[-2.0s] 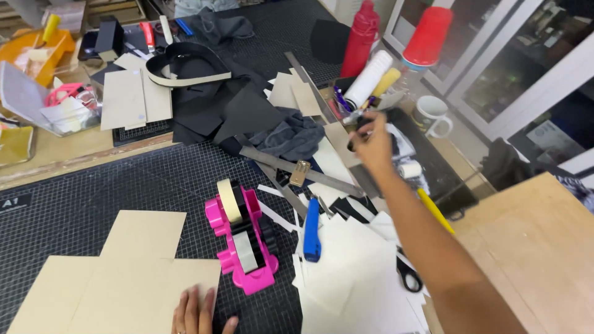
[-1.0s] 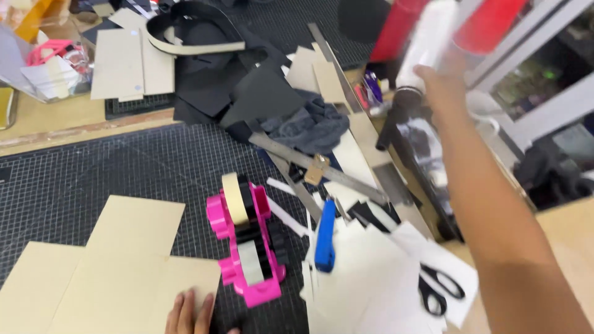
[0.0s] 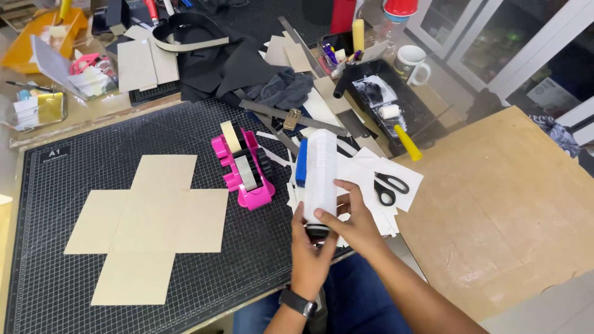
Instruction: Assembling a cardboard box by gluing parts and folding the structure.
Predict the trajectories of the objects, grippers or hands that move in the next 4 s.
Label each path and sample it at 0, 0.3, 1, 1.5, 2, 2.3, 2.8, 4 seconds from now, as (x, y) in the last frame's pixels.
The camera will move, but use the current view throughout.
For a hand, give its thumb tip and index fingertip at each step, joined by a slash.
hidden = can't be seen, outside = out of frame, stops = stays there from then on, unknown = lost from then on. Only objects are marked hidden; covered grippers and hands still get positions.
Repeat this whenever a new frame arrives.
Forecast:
white plastic glue bottle: (321, 176) (355, 194) (373, 165) (380, 167) (374, 168) (377, 169) (372, 164) (371, 152)
black bottle cap: (316, 230) (317, 232) (318, 186) (329, 188) (333, 201) (335, 196) (318, 155) (352, 134)
left hand: (335, 231)/(301, 205) (329, 233)/(320, 207) (315, 175)/(311, 185) (341, 191)/(323, 177) (324, 185)/(334, 196) (329, 180)/(330, 192) (332, 144)/(311, 159) (355, 152)/(353, 122)
right hand: (320, 211)/(337, 182) (369, 179)/(348, 176) (377, 151)/(372, 153) (387, 147)/(370, 152) (392, 146)/(368, 152) (397, 150)/(370, 153) (387, 150)/(363, 151) (392, 148)/(364, 147)

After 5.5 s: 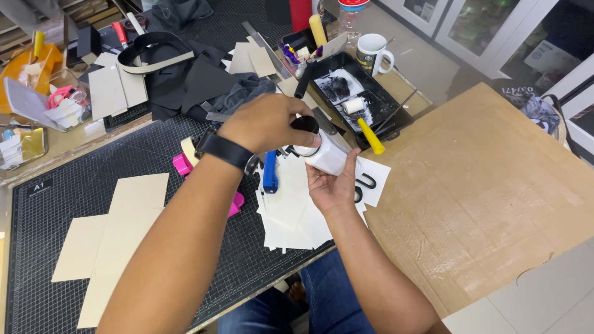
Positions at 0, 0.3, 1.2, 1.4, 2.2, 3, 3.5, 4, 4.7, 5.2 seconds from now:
white plastic glue bottle: (327, 155) (327, 156) (320, 165) (320, 165) (326, 171) (320, 177) (324, 180) (328, 183) (324, 119) (260, 211)
black bottle cap: (304, 127) (301, 132) (291, 141) (296, 139) (288, 136) (274, 161) (279, 166) (253, 153) (240, 192) (194, 220)
left hand: (315, 140)/(312, 120) (307, 151)/(310, 118) (297, 164)/(298, 121) (301, 163)/(304, 119) (292, 163)/(295, 113) (284, 179)/(274, 142) (284, 183)/(283, 147) (253, 166)/(245, 139) (228, 202)/(237, 177) (181, 234)/(194, 204)
right hand: (357, 147)/(331, 147) (358, 147)/(330, 147) (352, 157)/(323, 159) (353, 159)/(324, 161) (356, 164)/(327, 162) (351, 166)/(323, 170) (354, 165)/(326, 169) (358, 172)/(329, 176) (349, 125)/(316, 119) (290, 197)/(257, 208)

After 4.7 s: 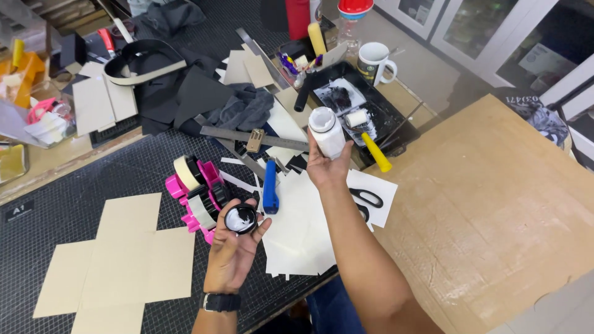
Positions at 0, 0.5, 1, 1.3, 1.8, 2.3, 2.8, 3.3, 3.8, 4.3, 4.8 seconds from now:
white plastic glue bottle: (328, 134) (263, 238) (247, 252) (249, 247) (251, 252) (257, 223) stops
black bottle cap: (241, 219) (192, 255) (187, 294) (216, 281) (229, 270) (245, 247) (305, 193) (320, 175) (336, 182) (344, 196) (341, 207)
thin brown paintbrush: (404, 122) (404, 122) (404, 122) (404, 122) (404, 122) (406, 119) (408, 116) (448, 131) (422, 174) (429, 188) (432, 199)
left hand: (228, 232)/(237, 201) (177, 273)/(191, 235) (174, 317)/(186, 274) (205, 299)/(214, 265) (217, 283)/(228, 250) (230, 260)/(247, 230) (290, 202)/(307, 176) (311, 186)/(319, 157) (333, 196)/(330, 164) (339, 207)/(344, 178) (332, 210)/(345, 187)
right hand: (353, 138)/(317, 131) (293, 218)/(258, 229) (246, 227)/(253, 230) (242, 232)/(261, 225) (254, 230)/(269, 220) (378, 142)/(384, 137) (410, 106)/(415, 112) (478, 123)/(462, 128) (453, 175)/(431, 175) (441, 189)/(427, 188) (445, 204)/(427, 202)

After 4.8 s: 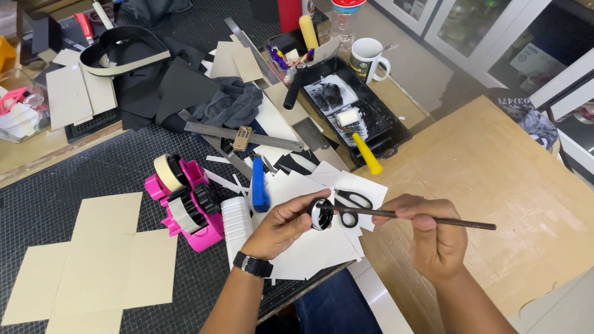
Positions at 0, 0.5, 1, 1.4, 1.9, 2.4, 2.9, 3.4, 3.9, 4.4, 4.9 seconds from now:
black bottle cap: (321, 214) (319, 222) (316, 216) (323, 213) (323, 220) (331, 206) (372, 119) (376, 108) (374, 117) (373, 117) (378, 109)
thin brown paintbrush: (408, 216) (403, 237) (432, 225) (415, 214) (410, 219) (409, 193) (437, 125) (431, 116) (420, 131) (404, 136) (422, 134)
left hand: (310, 219)/(325, 194) (308, 224)/(328, 204) (302, 218)/(324, 198) (313, 223)/(324, 191) (314, 227)/(329, 200) (325, 202)/(340, 188) (366, 123)/(376, 106) (379, 115)/(387, 91) (376, 122)/(375, 101) (376, 123)/(373, 103) (377, 117)/(379, 93)
right hand: (423, 218)/(405, 215) (417, 242)/(395, 236) (447, 230)/(429, 221) (433, 210)/(424, 210) (426, 217)/(413, 213) (430, 188)/(407, 189) (436, 129)/(425, 126) (442, 116)/(433, 118) (426, 132)/(419, 134) (401, 150)/(401, 147) (418, 147)/(419, 148)

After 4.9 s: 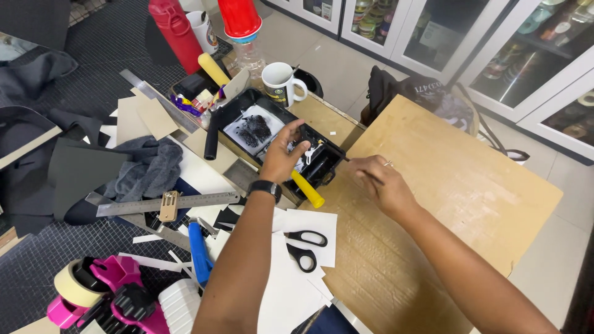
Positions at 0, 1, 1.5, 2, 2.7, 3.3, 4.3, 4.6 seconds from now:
black bottle cap: (304, 136) (308, 141) (311, 142) (311, 142) (309, 140) (295, 127) (298, 143) (306, 147)
thin brown paintbrush: (351, 161) (366, 144) (369, 143) (365, 145) (368, 142) (360, 145) (351, 158) (357, 164)
left hand: (306, 144)/(301, 120) (308, 154)/(311, 125) (310, 156)/(316, 126) (311, 154)/(319, 126) (308, 153)/(316, 124) (297, 138)/(293, 114) (301, 150)/(291, 132) (307, 159)/(299, 133)
right hand: (353, 171)/(355, 171) (383, 139)/(371, 142) (387, 138)/(375, 141) (386, 137)/(377, 142) (387, 134)/(378, 138) (369, 138)/(362, 143) (353, 169)/(353, 158) (391, 168)/(384, 147)

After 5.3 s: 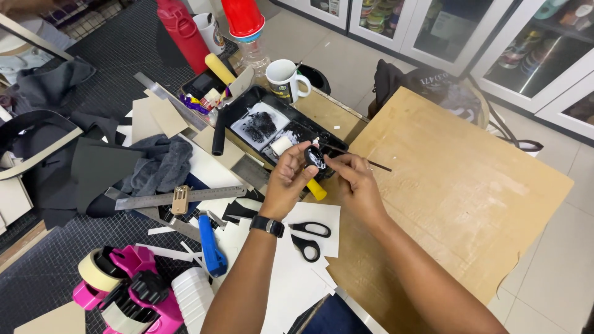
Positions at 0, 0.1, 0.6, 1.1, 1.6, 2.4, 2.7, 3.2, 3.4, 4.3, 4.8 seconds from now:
black bottle cap: (315, 158) (315, 158) (295, 154) (297, 160) (293, 158) (233, 246) outside outside outside outside outside
left hand: (316, 168)/(308, 142) (317, 169)/(308, 143) (300, 164)/(286, 146) (302, 167)/(287, 152) (296, 165)/(284, 152) (216, 262)/(223, 231) outside outside outside outside outside
right hand: (342, 175)/(324, 161) (340, 178)/(324, 164) (343, 174)/(328, 163) (335, 172)/(328, 166) (344, 169)/(335, 162) (320, 243)/(319, 221) (261, 321)/(253, 309) outside/(227, 321) outside/(239, 319) outside (294, 319)/(286, 292)

